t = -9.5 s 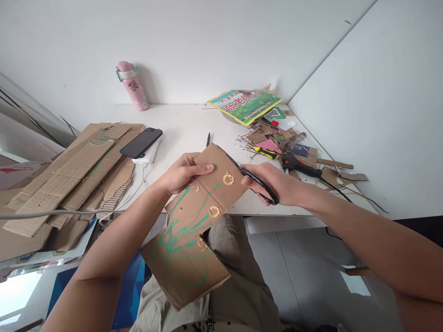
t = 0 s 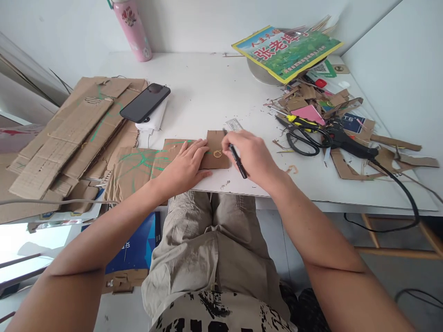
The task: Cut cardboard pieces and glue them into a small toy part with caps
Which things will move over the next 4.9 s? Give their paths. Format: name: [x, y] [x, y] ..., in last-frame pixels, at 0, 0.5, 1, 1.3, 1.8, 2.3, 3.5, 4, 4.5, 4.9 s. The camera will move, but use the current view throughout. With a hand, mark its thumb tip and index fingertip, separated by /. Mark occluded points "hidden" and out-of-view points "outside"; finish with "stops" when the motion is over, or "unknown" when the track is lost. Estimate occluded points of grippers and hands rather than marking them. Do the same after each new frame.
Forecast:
clear plastic ruler: [239, 132] [239, 132] [239, 132] [239, 132] [256, 134] [210, 156] stops
black marker pen: [235, 155] [222, 154] [269, 165] [300, 173] [272, 161] [228, 182] [238, 182] stops
small yellowish dried glue ring: [217, 153] [238, 165] [263, 178] [280, 188] stops
left hand: [205, 169]/[210, 152] [207, 168]/[212, 152] [206, 169]/[210, 153] [205, 168]/[209, 153] [206, 168]/[209, 153] [204, 170]/[214, 146] [212, 167]/[211, 153] [211, 162]/[213, 141] stops
right hand: [225, 149]/[227, 153] [205, 142]/[218, 155] unknown

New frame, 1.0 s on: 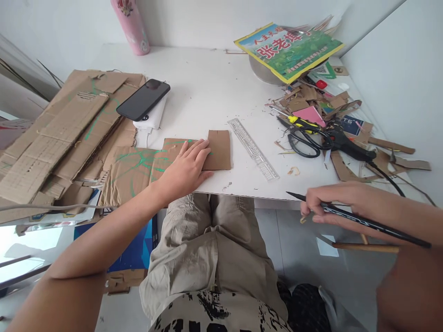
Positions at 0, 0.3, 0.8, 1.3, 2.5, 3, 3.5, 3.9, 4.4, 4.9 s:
clear plastic ruler: [253, 149] [253, 149] [259, 135] [211, 156] stops
black marker pen: [273, 168] [305, 176] [275, 163] [232, 186] [241, 184] [241, 185] [241, 185] [240, 186] [240, 185] [254, 129]
small yellowish dried glue ring: [265, 180] [282, 190] stops
left hand: [206, 169]/[210, 153] [205, 168]/[209, 153] [206, 168]/[209, 153] [204, 170]/[214, 146] [213, 168]/[212, 153] [211, 163]/[213, 140] stops

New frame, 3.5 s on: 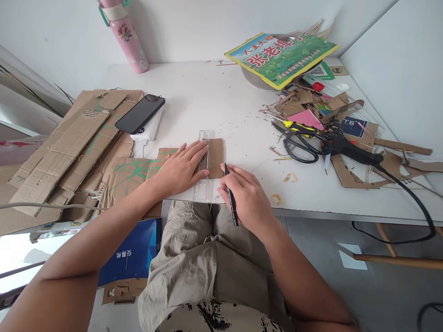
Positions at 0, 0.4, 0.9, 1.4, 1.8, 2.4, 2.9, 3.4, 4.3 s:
stepped cardboard piece with green scribbles: [156, 166] [156, 166] [156, 166] [156, 166] [156, 166] [156, 166] [156, 166] [156, 166] [159, 180]
clear plastic ruler: [205, 166] [205, 166] [205, 165] [207, 165] [206, 164] [206, 164] [206, 164] [205, 161] [238, 145]
black marker pen: [231, 195] [228, 196] [226, 196] [240, 139] [231, 141] [229, 159] [227, 194] [261, 164] [253, 163]
left hand: [206, 170]/[209, 148] [206, 169]/[209, 147] [208, 169]/[210, 147] [208, 168]/[211, 147] [208, 168]/[212, 146] [208, 168]/[211, 147] [208, 167]/[210, 146] [206, 168]/[204, 133] [190, 176]/[195, 140]
right hand: [222, 183]/[215, 192] [222, 183]/[216, 193] [219, 184]/[217, 191] [216, 135]/[225, 137] [214, 142]/[223, 138] [212, 156]/[223, 154] [215, 183]/[224, 181] [263, 158]/[245, 156] [242, 181]/[227, 181]

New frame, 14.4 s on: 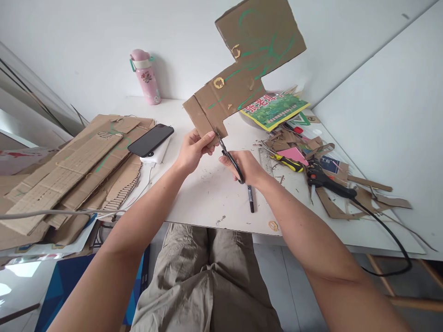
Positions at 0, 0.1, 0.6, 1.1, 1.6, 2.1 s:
stepped cardboard piece with green scribbles: [242, 72] [241, 73] [258, 73] [251, 80] [248, 81] [258, 82]
left hand: [221, 129]/[206, 139] [221, 129]/[207, 141] [228, 136]/[212, 148] [223, 127]/[208, 141] [221, 127]/[207, 143] [221, 132]/[209, 146]
right hand: [206, 155]/[230, 167] [205, 155]/[229, 168] [206, 155]/[226, 171] [209, 155]/[226, 170] [205, 156]/[216, 169] [205, 155]/[220, 169]

